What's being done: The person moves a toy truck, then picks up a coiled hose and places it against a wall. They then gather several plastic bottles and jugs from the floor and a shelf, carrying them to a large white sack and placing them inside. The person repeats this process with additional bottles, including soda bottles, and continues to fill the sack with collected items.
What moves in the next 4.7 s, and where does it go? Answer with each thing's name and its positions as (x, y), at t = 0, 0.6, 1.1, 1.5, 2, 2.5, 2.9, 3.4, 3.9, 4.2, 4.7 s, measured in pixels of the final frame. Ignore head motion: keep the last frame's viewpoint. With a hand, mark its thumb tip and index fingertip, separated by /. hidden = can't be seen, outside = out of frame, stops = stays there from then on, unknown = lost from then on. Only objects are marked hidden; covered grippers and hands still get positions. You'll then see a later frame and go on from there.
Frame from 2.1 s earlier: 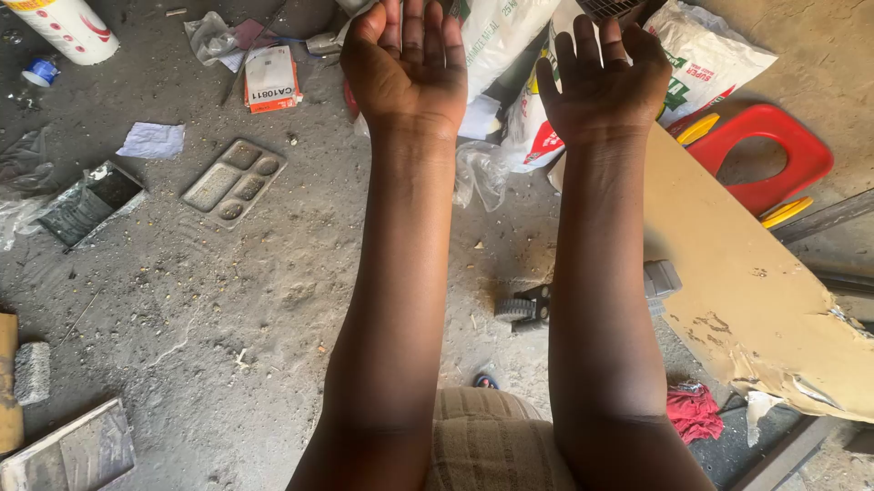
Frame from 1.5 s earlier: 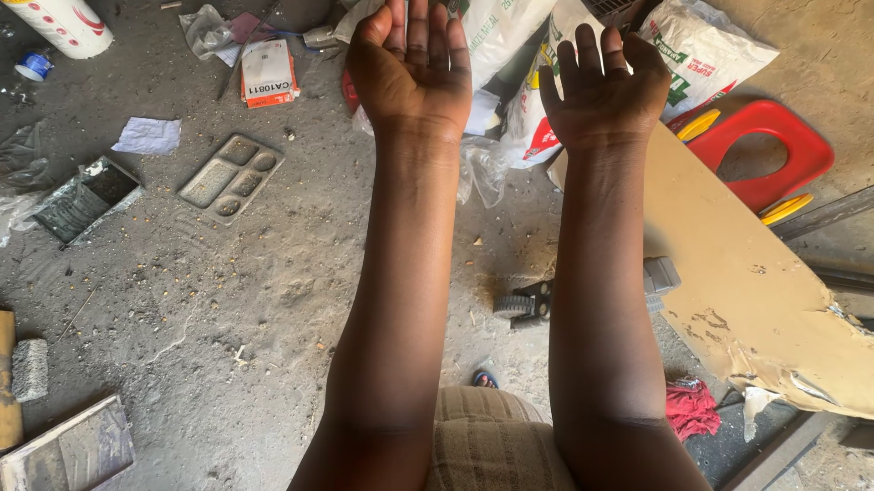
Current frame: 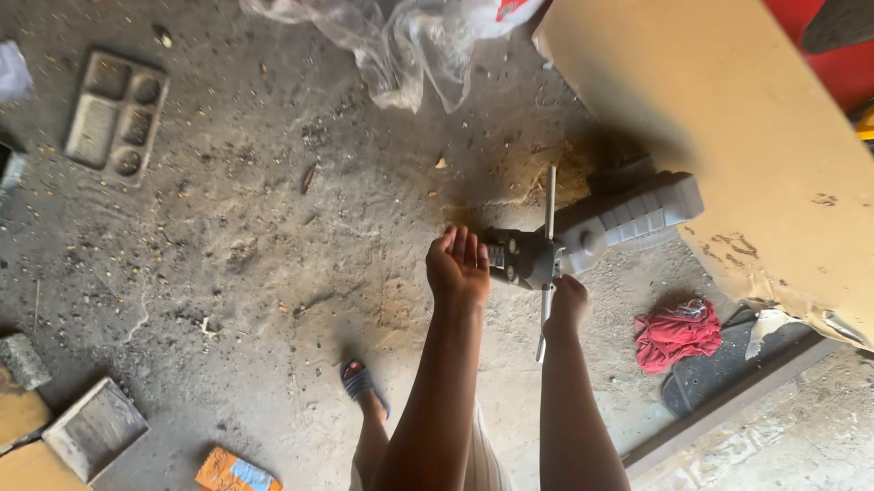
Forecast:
black plastic ride-on toy motorbike: (580, 245) (574, 242) (446, 196) outside outside outside outside hidden hidden hidden hidden
left hand: (448, 234)/(454, 225) (434, 250)/(440, 242) (424, 260)/(391, 254) (173, 109)/(5, 101) outside outside outside unknown
right hand: (551, 280)/(562, 281) (534, 280)/(544, 297) (473, 225)/(489, 241) outside/(88, 59) outside unknown

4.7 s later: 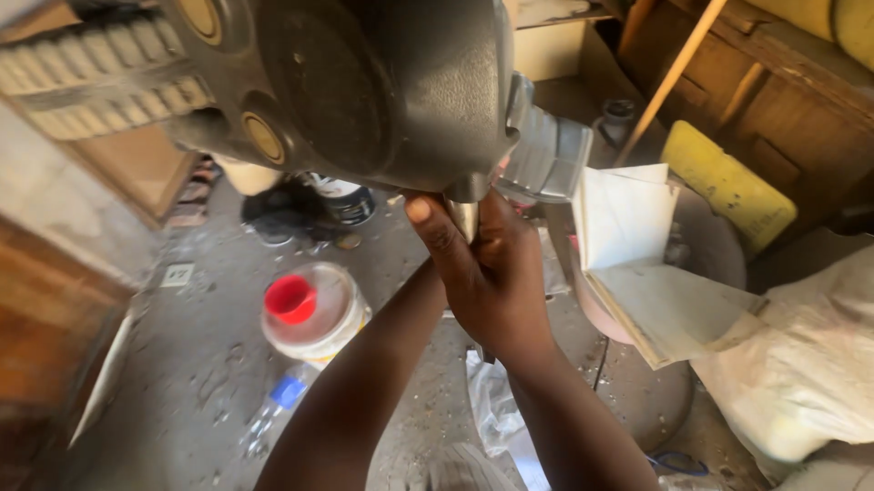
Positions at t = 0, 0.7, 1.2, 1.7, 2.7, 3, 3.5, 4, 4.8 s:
black plastic ride-on toy motorbike: (382, 95) outside outside outside outside outside outside outside outside
left hand: (454, 202)/(485, 164) (453, 37)/(480, 26) outside outside outside outside outside outside outside
right hand: (423, 209)/(425, 207) outside outside outside outside outside outside outside unknown

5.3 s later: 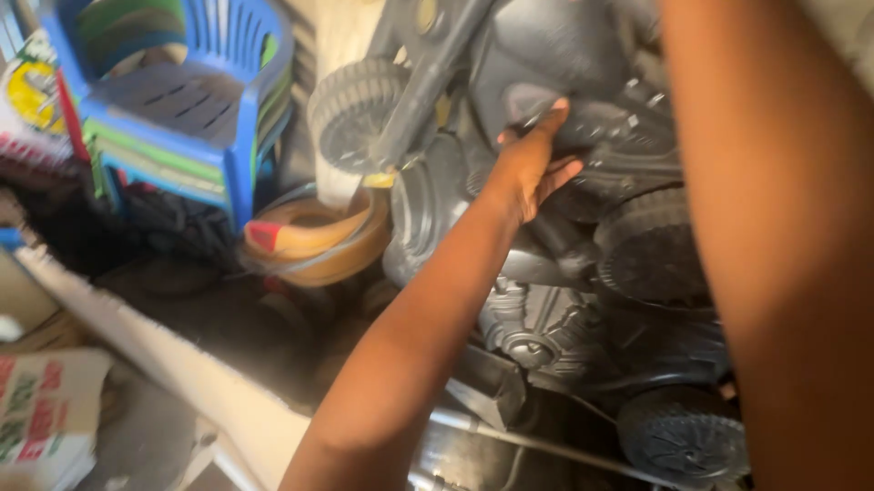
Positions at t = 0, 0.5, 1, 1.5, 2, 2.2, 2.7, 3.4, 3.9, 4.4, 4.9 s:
black plastic ride-on toy motorbike: (574, 85) (581, 97) (579, 107) (539, 120) (512, 158) (512, 158) hidden hidden hidden hidden hidden
brown glass bottle with red label: hidden hidden hidden hidden (381, 385) (381, 385) (359, 350) (331, 307) (10, 464) outside outside
left hand: (561, 99)/(515, 132) (579, 114)/(560, 123) (552, 117)/(534, 110) (530, 156)/(484, 93) (375, 304)/(335, 263) (307, 358)/(271, 340) (290, 400)/(265, 384) (320, 384)/(281, 349) (113, 488)/outside outside outside

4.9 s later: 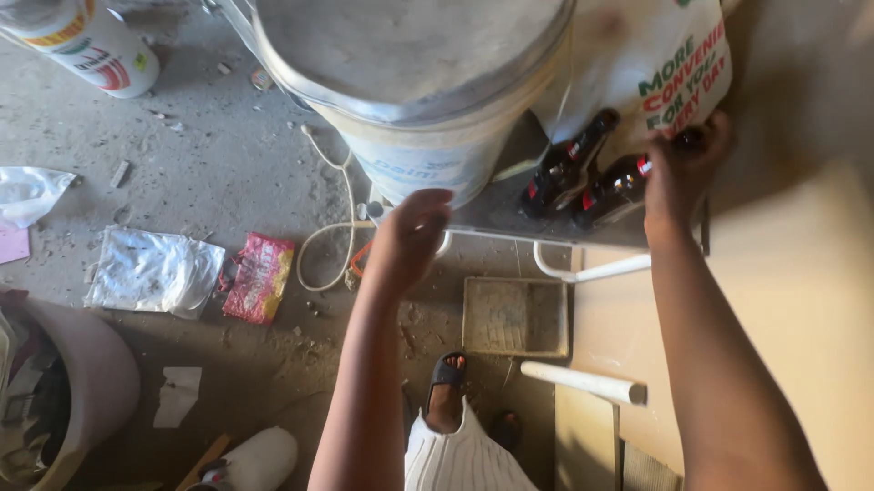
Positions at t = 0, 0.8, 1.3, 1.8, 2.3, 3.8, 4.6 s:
brown glass bottle with red label: (625, 181) (602, 188) (602, 188) (602, 188) hidden hidden hidden
large paint bucket with grey lid: (412, 89) (425, 63) (461, 40) (442, 45) (272, 40) hidden hidden
cream rubber shower hose: (335, 229) (335, 229) (335, 229) (335, 229) (335, 229) (354, 232) (141, 64)
left hand: (446, 206)/(445, 188) (338, 55)/(296, 46) (370, 51)/(305, 49) (375, 66)/(278, 62) (339, 85)/(260, 55) (306, 286)/(296, 285) (9, 84)/(40, 82)
right hand: (656, 132)/(710, 112) (516, 18)/(564, 4) (548, 25)/outside (556, 69)/(579, 49) (299, 79)/(293, 43) (314, 251)/(315, 250) outside/(141, 4)

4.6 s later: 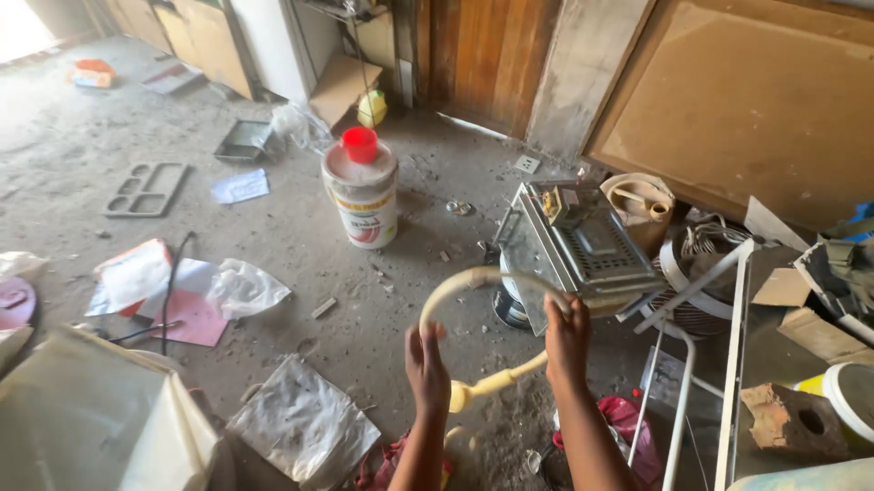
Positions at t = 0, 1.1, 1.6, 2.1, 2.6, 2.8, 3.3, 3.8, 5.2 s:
cream rubber shower hose: (498, 327) (520, 90) (488, 52) (541, 67) (503, 10) outside outside outside outside
left hand: (424, 336)/(435, 333) (504, 22)/(502, 35) outside (478, 46)/(473, 11) (488, 47)/(468, 16) (458, 18)/(445, 10) outside outside outside
right hand: (550, 299)/(550, 303) (477, 162)/(527, 146) (456, 93)/(472, 99) (524, 62)/(545, 72) (477, 6)/(500, 10) outside (418, 17)/(419, 12) outside outside

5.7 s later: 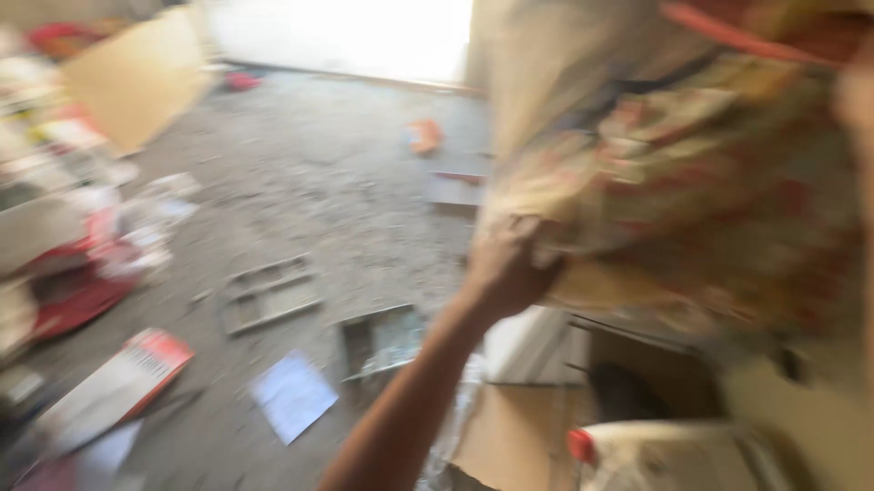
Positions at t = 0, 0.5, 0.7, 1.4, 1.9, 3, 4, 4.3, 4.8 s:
left hand: (569, 257)/(555, 222) (429, 309)/(394, 284) (327, 383)/(275, 364) (335, 370)/(316, 361) (19, 370)/outside outside outside outside unknown

